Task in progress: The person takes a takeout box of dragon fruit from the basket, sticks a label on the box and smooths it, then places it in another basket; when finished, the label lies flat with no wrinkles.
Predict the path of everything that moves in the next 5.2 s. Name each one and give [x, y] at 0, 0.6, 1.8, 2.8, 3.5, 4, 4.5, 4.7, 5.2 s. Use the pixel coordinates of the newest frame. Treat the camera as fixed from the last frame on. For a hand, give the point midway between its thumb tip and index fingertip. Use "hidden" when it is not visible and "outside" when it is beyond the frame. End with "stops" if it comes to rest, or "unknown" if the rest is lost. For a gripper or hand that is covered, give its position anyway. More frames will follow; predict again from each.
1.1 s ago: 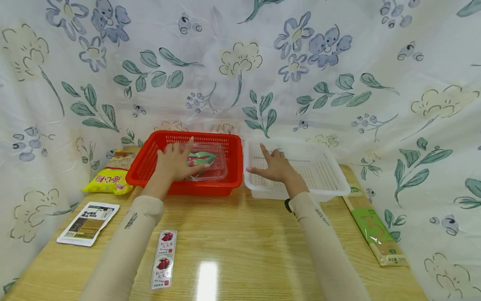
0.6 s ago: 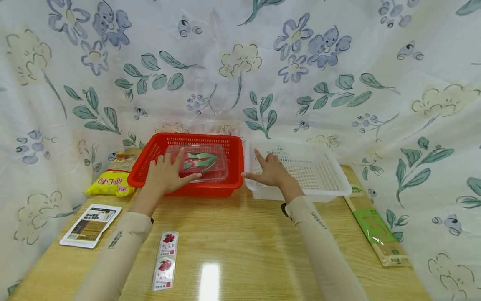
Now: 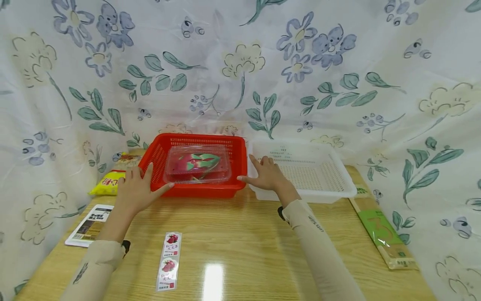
clear takeout box with dragon fruit: [198, 163] [198, 163] [198, 163] [198, 163] [188, 162] stops
left hand: [155, 175] [142, 179] stops
right hand: [240, 167] [230, 168] [219, 168] [216, 170] [209, 173] [205, 170] [203, 166] [203, 166] [202, 162]

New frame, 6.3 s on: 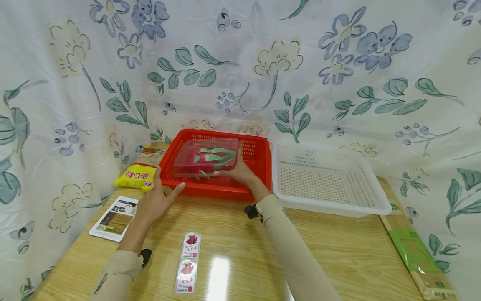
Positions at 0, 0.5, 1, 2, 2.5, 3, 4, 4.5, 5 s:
clear takeout box with dragon fruit: [207, 158] [208, 157] [209, 155] [213, 154] [213, 153] stops
left hand: [165, 176] [165, 175] [164, 175] [165, 176] [162, 172] [172, 153] [184, 152] [186, 151] [187, 147]
right hand: [224, 157] [224, 155] [224, 152] [228, 150] [230, 149] [234, 150] [236, 151] [234, 150] [239, 149]

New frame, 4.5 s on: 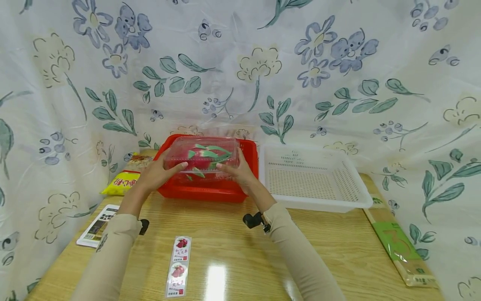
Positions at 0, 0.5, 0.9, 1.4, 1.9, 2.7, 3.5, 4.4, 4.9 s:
clear takeout box with dragon fruit: [202, 156] [202, 154] [202, 154] [202, 153] [202, 154] [204, 156] [206, 161] [208, 163] [210, 166]
left hand: [173, 155] [173, 152] [174, 151] [175, 150] [175, 150] [177, 153] [180, 160] [181, 163] [182, 164]
right hand: [221, 153] [225, 152] [224, 153] [224, 152] [225, 153] [227, 155] [230, 160] [232, 163] [235, 165]

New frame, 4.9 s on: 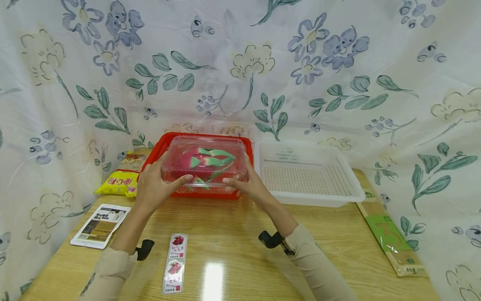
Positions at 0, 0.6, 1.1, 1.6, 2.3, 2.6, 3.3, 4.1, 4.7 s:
clear takeout box with dragon fruit: [205, 163] [207, 166] [209, 168] [212, 170] [212, 171] [213, 173] [214, 176] [215, 178] [218, 181]
left hand: [177, 162] [178, 166] [180, 167] [181, 171] [181, 174] [181, 175] [183, 179] [185, 182] [186, 185]
right hand: [230, 162] [231, 166] [235, 169] [237, 170] [239, 174] [239, 175] [240, 179] [242, 182] [244, 185]

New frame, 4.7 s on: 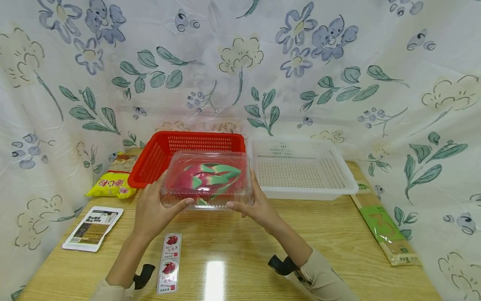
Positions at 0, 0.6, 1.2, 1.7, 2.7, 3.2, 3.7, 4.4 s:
clear takeout box with dragon fruit: [207, 179] [209, 182] [211, 184] [211, 187] [216, 198] [217, 203] [219, 207] [220, 211]
left hand: [175, 184] [177, 187] [179, 190] [179, 193] [182, 205] [182, 209] [183, 214] [186, 218]
right hand: [234, 182] [237, 185] [240, 189] [242, 192] [245, 204] [246, 209] [249, 213] [249, 217]

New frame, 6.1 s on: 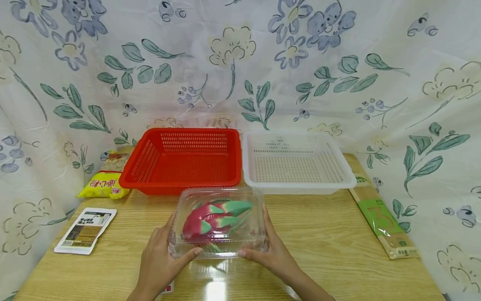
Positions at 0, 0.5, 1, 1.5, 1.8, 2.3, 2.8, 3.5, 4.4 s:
clear takeout box with dragon fruit: [219, 221] [222, 222] [224, 221] [226, 222] [226, 223] [227, 223] [229, 226] stops
left hand: [184, 229] [187, 229] [189, 227] [191, 227] [191, 227] [192, 230] [194, 234] [197, 238] [165, 260]
right hand: [248, 226] [250, 226] [252, 226] [253, 225] [253, 225] [253, 227] [256, 230] [258, 233] [259, 234]

